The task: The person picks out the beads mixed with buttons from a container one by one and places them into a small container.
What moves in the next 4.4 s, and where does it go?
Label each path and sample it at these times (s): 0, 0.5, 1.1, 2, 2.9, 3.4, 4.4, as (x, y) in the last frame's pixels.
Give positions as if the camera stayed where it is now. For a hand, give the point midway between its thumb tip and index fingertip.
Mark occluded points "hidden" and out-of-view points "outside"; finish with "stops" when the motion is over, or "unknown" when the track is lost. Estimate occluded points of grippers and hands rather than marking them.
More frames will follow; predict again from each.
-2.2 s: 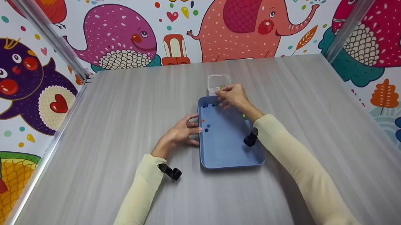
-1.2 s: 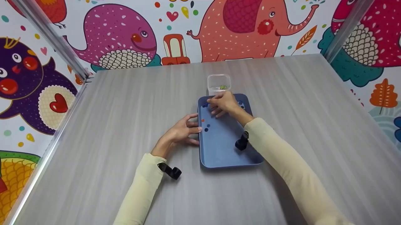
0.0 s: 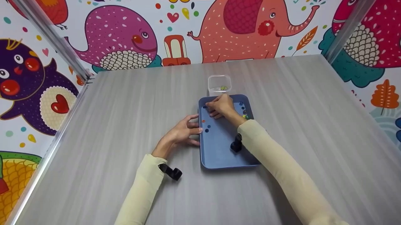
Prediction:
dark blue-purple bead: (207, 106) (207, 106) (206, 107) hidden (215, 95) (221, 87) (228, 85)
right hand: (208, 109) (207, 109) (206, 109) (209, 107) (215, 97) (223, 89) (229, 88)

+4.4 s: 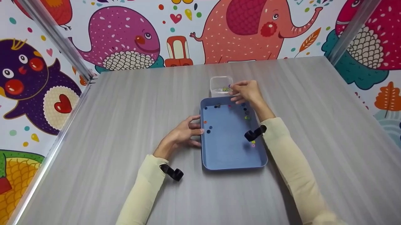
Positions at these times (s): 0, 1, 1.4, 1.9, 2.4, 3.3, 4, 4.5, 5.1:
right hand: (231, 89) (232, 89) (233, 90) (229, 95) (226, 99) (224, 104) (220, 108) stops

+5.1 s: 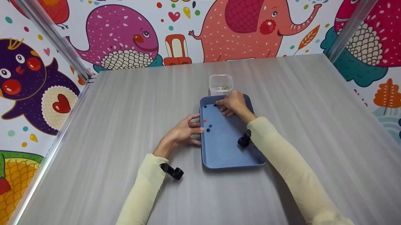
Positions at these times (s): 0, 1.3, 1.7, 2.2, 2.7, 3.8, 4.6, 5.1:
brown bead: (218, 104) (221, 99) (222, 95) (223, 87) (224, 87) hidden hidden hidden
right hand: (219, 107) (222, 103) (224, 98) (226, 90) (227, 89) (233, 94) (249, 103) (258, 112)

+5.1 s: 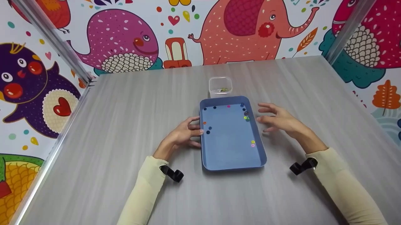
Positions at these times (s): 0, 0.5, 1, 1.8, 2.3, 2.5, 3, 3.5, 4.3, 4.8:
left hand: (202, 127) (202, 127) (202, 127) (196, 118) (196, 115) (197, 116) (208, 117) (216, 109) (227, 107) (229, 108)

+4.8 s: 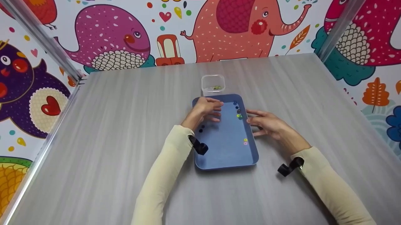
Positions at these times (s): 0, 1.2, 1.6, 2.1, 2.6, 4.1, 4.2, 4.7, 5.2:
left hand: (222, 106) (231, 105) (231, 106) (231, 106) (234, 107) (234, 107) (234, 107) (231, 106) (230, 99)

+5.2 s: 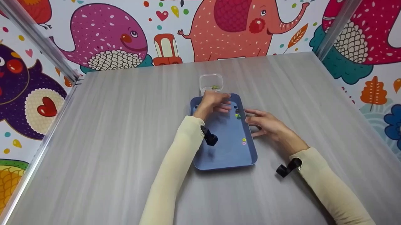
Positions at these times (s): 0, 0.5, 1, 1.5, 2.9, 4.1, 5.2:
light blue bead: (230, 96) (220, 88) (212, 85) (210, 85) hidden (206, 88) (206, 88)
left hand: (229, 99) (219, 91) (210, 87) (209, 89) (222, 93) (238, 104) (237, 112)

